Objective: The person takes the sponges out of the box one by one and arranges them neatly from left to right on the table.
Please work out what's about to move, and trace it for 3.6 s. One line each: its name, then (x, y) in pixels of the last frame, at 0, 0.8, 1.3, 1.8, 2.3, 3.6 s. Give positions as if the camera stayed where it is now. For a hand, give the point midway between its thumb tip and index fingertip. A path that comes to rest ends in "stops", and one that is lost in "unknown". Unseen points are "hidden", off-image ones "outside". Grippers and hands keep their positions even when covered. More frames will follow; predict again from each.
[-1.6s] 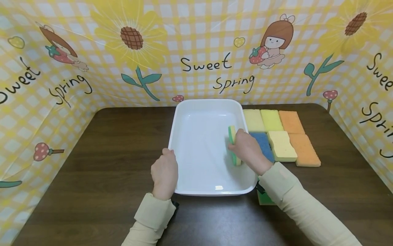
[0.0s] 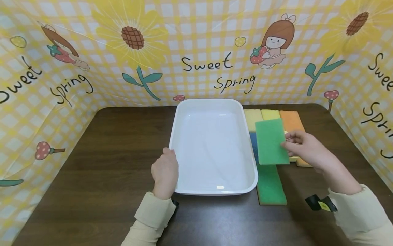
green and yellow sponge: (271, 141) (298, 159) (301, 174) (299, 182) (297, 183) (294, 183)
right hand: (274, 139) (302, 156) (306, 169) (304, 178) (301, 180) (298, 179)

